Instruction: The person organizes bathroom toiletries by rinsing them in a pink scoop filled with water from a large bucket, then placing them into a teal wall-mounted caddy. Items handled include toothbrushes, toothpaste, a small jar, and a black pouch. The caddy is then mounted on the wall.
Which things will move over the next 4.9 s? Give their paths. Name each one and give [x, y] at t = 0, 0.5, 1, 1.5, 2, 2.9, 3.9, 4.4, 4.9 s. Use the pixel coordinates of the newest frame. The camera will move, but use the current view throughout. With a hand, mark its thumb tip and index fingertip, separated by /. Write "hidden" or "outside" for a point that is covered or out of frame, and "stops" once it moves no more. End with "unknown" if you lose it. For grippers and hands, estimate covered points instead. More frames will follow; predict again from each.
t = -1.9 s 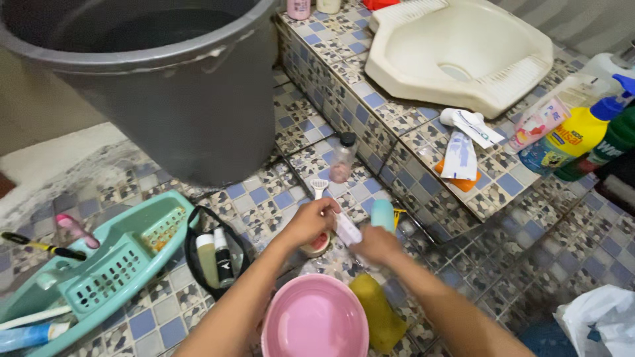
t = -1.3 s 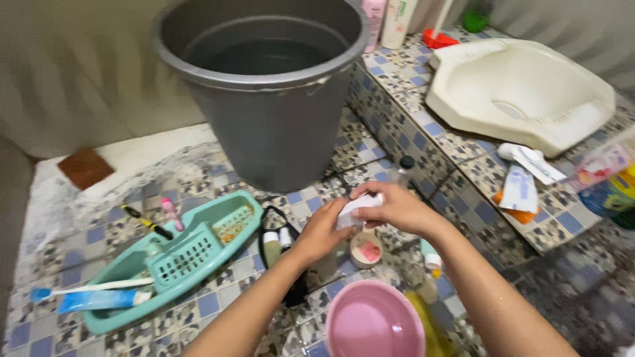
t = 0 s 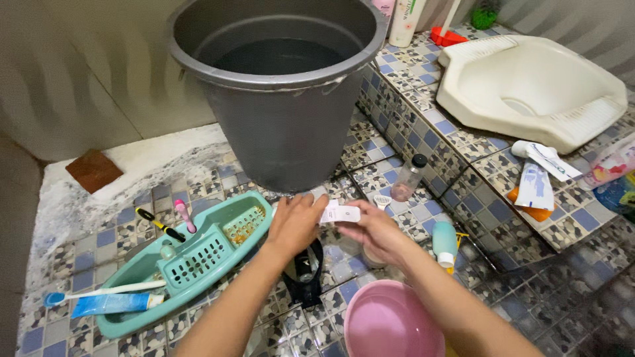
small white carton: [340, 213] [337, 226] [325, 197] [352, 195] [331, 192] [260, 190] [278, 195] [454, 213] outside
slim white tube: hidden hidden [366, 197] [390, 208] [374, 222] [287, 246] [290, 253] stops
left hand: [313, 226]/[325, 200] [324, 213]/[328, 206] [305, 210]/[306, 194] [358, 190]/[358, 189] [336, 185]/[337, 185] [265, 184]/[268, 183] [280, 188]/[283, 185] [445, 194]/[460, 206] outside
right hand: [350, 213]/[342, 207] [351, 220]/[341, 217] [384, 193]/[374, 197] [408, 181]/[398, 193] [366, 194]/[362, 202] [295, 257]/[304, 247] [297, 228]/[294, 220] [457, 215]/[445, 216] outside

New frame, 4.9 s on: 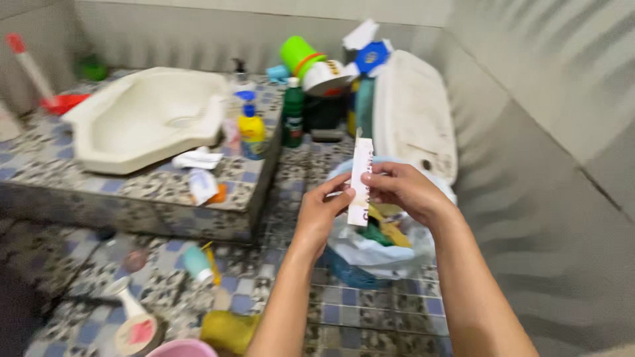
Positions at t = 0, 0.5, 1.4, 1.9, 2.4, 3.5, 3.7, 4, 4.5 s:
small white carton: [360, 181] [387, 210] [387, 210] hidden hidden hidden hidden hidden hidden
yellow razor: [212, 263] [212, 263] [212, 263] [212, 263] [215, 254] outside outside outside outside
left hand: [352, 192]/[352, 176] [359, 194]/[361, 183] [144, 265]/[151, 255] [82, 332]/[90, 322] [126, 310]/[130, 301] outside outside outside outside
right hand: [366, 177]/[362, 179] [403, 183]/[398, 182] [220, 233]/[214, 234] [226, 255]/[234, 254] [232, 273]/[237, 261] outside outside outside outside

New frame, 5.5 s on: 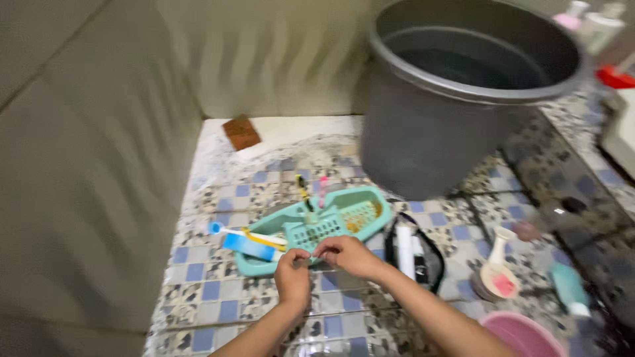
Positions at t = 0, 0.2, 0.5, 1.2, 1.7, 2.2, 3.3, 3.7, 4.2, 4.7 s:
small white brush: [499, 246] [499, 246] [496, 247] [489, 250] [475, 242] [413, 220] [264, 241] stops
left hand: [303, 259]/[305, 256] [353, 247]/[356, 245] [430, 235]/[436, 236] [454, 264]/[451, 264] [471, 249]/[470, 253] [415, 225]/[415, 230] [275, 248]/[261, 251] [294, 256]/[291, 254] [390, 234]/[391, 229] [460, 256]/[465, 255]
right hand: [328, 258]/[319, 256] [376, 245]/[366, 243] [469, 234]/[456, 231] [474, 263]/[494, 269] [483, 250]/[481, 255] [429, 235]/[426, 241] [291, 263]/[278, 248] [312, 255]/[305, 254] [418, 230]/[409, 225] [515, 255]/[503, 252]

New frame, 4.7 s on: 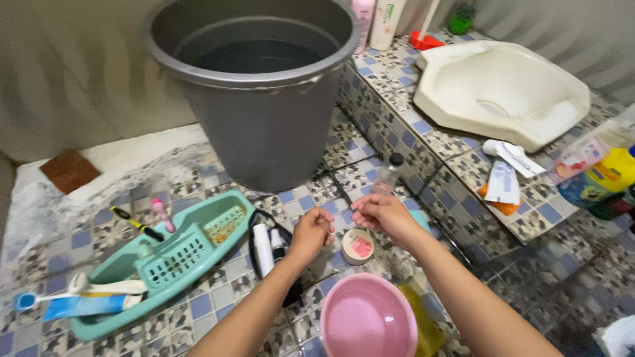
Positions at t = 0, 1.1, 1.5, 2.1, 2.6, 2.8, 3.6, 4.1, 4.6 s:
teal bottle with white cap: [421, 220] [410, 230] [411, 229] [375, 206] [301, 220] [288, 232] [289, 241] [289, 246] [287, 241]
left hand: [327, 222]/[331, 220] [380, 224]/[381, 220] [373, 226]/[373, 223] [377, 216]/[373, 212] [281, 229]/[282, 224] [282, 260]/[281, 243] [284, 258]/[276, 228] [288, 255]/[274, 226] [290, 255]/[274, 224]
right hand: [363, 207]/[356, 208] [416, 240]/[434, 238] [406, 247]/[419, 242] [379, 225]/[369, 217] [298, 234]/[300, 233] [285, 245]/[292, 232] [286, 244]/[301, 243] [286, 246]/[285, 224] [292, 249]/[299, 233]

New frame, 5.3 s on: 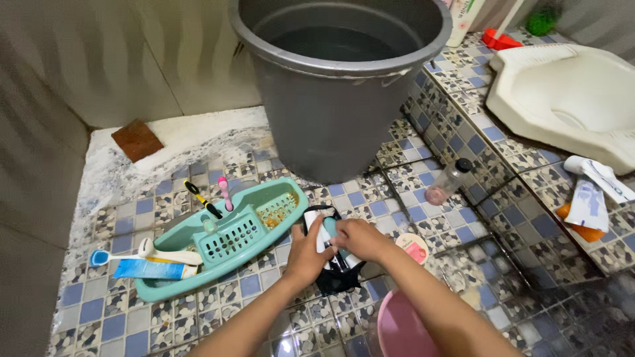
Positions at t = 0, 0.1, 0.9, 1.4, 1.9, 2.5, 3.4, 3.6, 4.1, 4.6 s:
orange soap bar: [582, 226] [582, 226] [582, 226] [582, 226] [582, 226] [582, 226] [569, 220] [565, 224] [562, 216] [392, 208]
left hand: [336, 250]/[323, 213] [330, 243]/[322, 215] [332, 222]/[322, 200] [378, 203]/[378, 188] [425, 207]/[429, 202] [535, 252]/[547, 247] [536, 237]/[543, 208] [538, 237]/[547, 209] [524, 228]/[523, 201] [374, 190]/[376, 189]
right hand: [332, 242]/[347, 239] [331, 239]/[344, 236] [346, 218]/[351, 224] [394, 205]/[395, 211] [455, 204]/[453, 208] [599, 238]/[597, 227] [538, 240]/[568, 211] [539, 240]/[563, 216] [538, 217]/[538, 215] [386, 204]/[377, 203]

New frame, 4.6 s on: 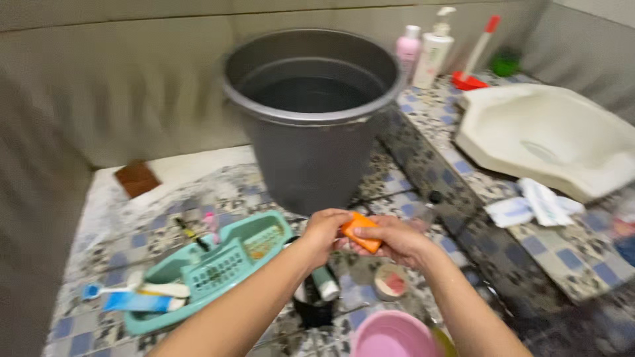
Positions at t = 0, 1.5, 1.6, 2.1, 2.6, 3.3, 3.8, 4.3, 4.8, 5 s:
orange soap bar: [361, 232] [276, 230] [277, 230] [278, 228] [280, 228] [275, 226] stops
round jar with pink label: [391, 283] [391, 283] [391, 283] [391, 283] [391, 283] [391, 283] [391, 283] [383, 270] [263, 224] [261, 237]
left hand: [349, 216]/[352, 216] [277, 250]/[275, 232] [275, 249]/[278, 232] [274, 247]/[277, 231] [274, 238]/[277, 226] [375, 214]/[384, 204] [376, 247]/[378, 246] [363, 256]/[369, 251] [248, 247]/[253, 245] [254, 249]/[258, 239]
right hand: [357, 229]/[351, 228] [282, 231]/[290, 226] [282, 230]/[290, 225] [289, 225]/[294, 221] [306, 215]/[306, 217] [405, 204]/[403, 205] [408, 270]/[402, 254] [385, 289]/[377, 253] [272, 234]/[271, 206] [262, 243]/[270, 216]

